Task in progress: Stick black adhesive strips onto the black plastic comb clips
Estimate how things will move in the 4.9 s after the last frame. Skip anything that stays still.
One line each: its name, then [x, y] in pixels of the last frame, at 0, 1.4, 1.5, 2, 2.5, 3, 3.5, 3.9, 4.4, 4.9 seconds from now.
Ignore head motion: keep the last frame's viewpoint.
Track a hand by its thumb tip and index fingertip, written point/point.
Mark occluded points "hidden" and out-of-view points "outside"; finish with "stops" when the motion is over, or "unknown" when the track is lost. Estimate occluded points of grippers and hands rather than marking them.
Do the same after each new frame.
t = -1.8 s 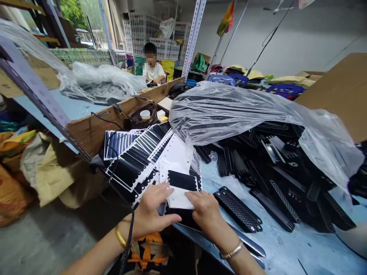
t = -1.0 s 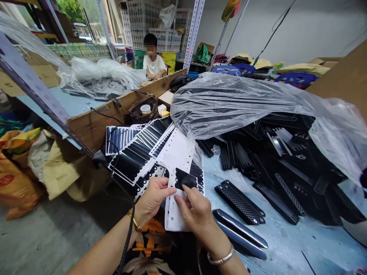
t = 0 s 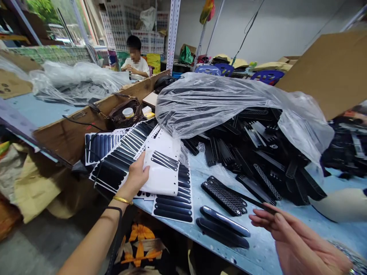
white backing sheet with black strips: [161, 170] [171, 173] stops
black adhesive strip: [249, 201] [241, 207] [243, 208] [236, 206] [263, 206] [244, 203] [238, 202] [244, 202] [243, 205] [235, 205]
black lattice comb clip: [221, 200] hidden hidden hidden [226, 203] [226, 205] [227, 208] [227, 208] [229, 210] [228, 207]
left hand: [150, 166]/[147, 151] [229, 188]/[214, 192] [229, 187]/[214, 192] [227, 188]/[215, 193] [210, 187]/[207, 182] [207, 197]/[210, 198] [211, 201]/[214, 203] [211, 201]/[215, 202] [212, 200]/[214, 201] [207, 199]/[212, 198]
right hand: [274, 216]/[268, 209] [248, 224]/[251, 214] [250, 226]/[255, 213] [244, 221]/[240, 220] [264, 221]/[255, 214] [249, 218]/[243, 215] [252, 219]/[247, 216] [250, 215]/[244, 214] [254, 217]/[249, 215] [248, 218]/[242, 215]

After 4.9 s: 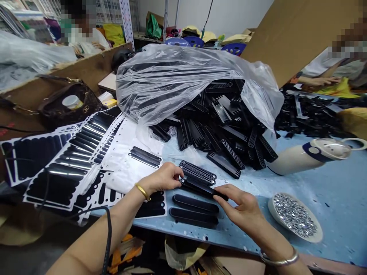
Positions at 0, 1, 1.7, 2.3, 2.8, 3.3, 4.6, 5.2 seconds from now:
black adhesive strip: [202, 187] [193, 185] [194, 185] [195, 186] [195, 188] [195, 189] [197, 189] [192, 191]
left hand: [178, 185]/[184, 183] [177, 183]/[183, 180] [178, 183]/[183, 181] [180, 179]/[181, 181] [182, 178]/[181, 181] [182, 178]/[181, 181] [184, 179]/[180, 182] [195, 184]/[182, 182]
right hand: [216, 195]/[211, 193] [208, 192]/[203, 191] [208, 192]/[204, 192] [208, 193]/[203, 193] [208, 194]/[204, 191] [209, 197]/[204, 191] [211, 190]/[213, 203] [196, 182]/[202, 194]

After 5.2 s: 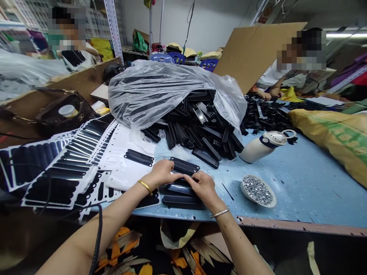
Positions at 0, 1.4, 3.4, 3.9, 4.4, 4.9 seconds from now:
white backing sheet with black strips: [132, 168] [126, 187] [130, 161] stops
black adhesive strip: hidden [121, 184] hidden [189, 180] [191, 169] [195, 169]
left hand: [183, 174]/[172, 175] [116, 212]/[117, 199] [110, 156]/[109, 146] [181, 171]/[174, 177] [180, 161]/[175, 167] [177, 174]/[175, 179]
right hand: [184, 173]/[189, 183] [142, 199]/[126, 201] unknown

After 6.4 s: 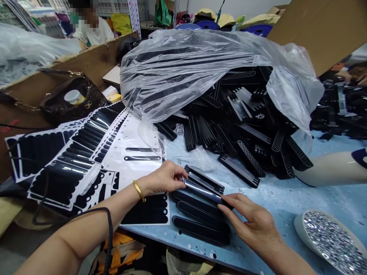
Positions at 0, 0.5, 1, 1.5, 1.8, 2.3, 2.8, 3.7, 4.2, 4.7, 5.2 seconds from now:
left hand: [184, 187]/[188, 184] [184, 187]/[188, 184] [186, 180]/[186, 183] [187, 182]/[185, 183] [186, 181]/[185, 183] [187, 181]/[185, 183] [187, 181]/[184, 183] [176, 174]/[180, 176] [189, 171]/[191, 174] [184, 172]/[191, 171] [184, 179]/[193, 174]
right hand: [224, 203]/[216, 199] [220, 201]/[213, 196] [220, 201]/[213, 197] [220, 204]/[215, 196] [221, 205]/[213, 195] [223, 206]/[216, 196] [224, 198]/[223, 207] [231, 196]/[226, 194] [227, 185]/[218, 183] [219, 197]/[213, 198] [222, 193]/[216, 197]

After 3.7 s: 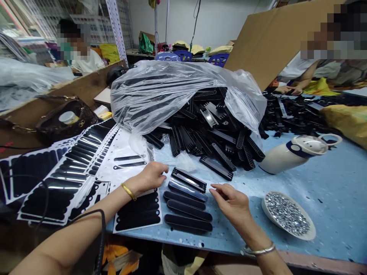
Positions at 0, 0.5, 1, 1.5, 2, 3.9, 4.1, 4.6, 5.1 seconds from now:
black lattice comb clip: [189, 180] [190, 179] [189, 175] [191, 178] [189, 171] stops
left hand: [164, 177]/[169, 179] [175, 174]/[177, 176] [171, 174]/[177, 173] [172, 181]/[179, 176] [176, 170]/[170, 178] [177, 175]/[180, 175] [177, 175]/[179, 176] [177, 175]/[177, 176] [173, 173]/[175, 171]
right hand: [210, 189]/[207, 188] [206, 180]/[200, 181] [202, 193]/[198, 195] [204, 188]/[200, 194] [213, 177]/[209, 179] [201, 172]/[205, 175] [201, 173]/[206, 175] [201, 175]/[206, 177] [199, 175]/[205, 178]

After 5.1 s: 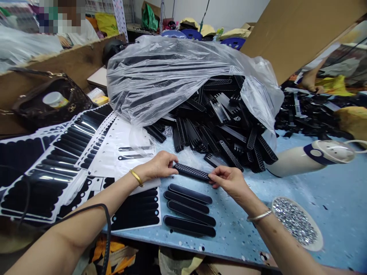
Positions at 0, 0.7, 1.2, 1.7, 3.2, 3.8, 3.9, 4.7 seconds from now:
white backing sheet with black strips: [132, 162] [132, 162] [132, 162] [132, 162] [132, 162] [126, 176] [122, 181] [132, 151]
black adhesive strip: [186, 202] [186, 202] [186, 202] [186, 202] [190, 211] [184, 207] [184, 207] hidden
black adhesive strip: [190, 194] [190, 194] [190, 194] [190, 194] [191, 200] [183, 201] [183, 201] hidden
black lattice comb clip: [186, 203] [186, 203] [186, 203] [186, 203] [190, 212] [184, 208] [184, 208] hidden
black lattice comb clip: [190, 195] [190, 195] [190, 195] [190, 195] [191, 201] [183, 202] [183, 202] hidden
black lattice comb clip: [193, 173] [193, 172] [195, 173] [195, 173] [188, 186] stops
left hand: [175, 171]/[177, 168] [176, 165]/[179, 168] [180, 166]/[183, 166] [172, 167]/[180, 166] [159, 199]/[170, 194] [114, 207]/[116, 204] [111, 216]/[114, 212] [96, 250]/[106, 240]
right hand: [204, 175]/[210, 177] [206, 179]/[205, 174] [206, 180]/[204, 175] [206, 180]/[205, 175] [221, 207]/[211, 199] [136, 216]/[126, 207] [129, 212]/[120, 204] [135, 176]/[135, 169]

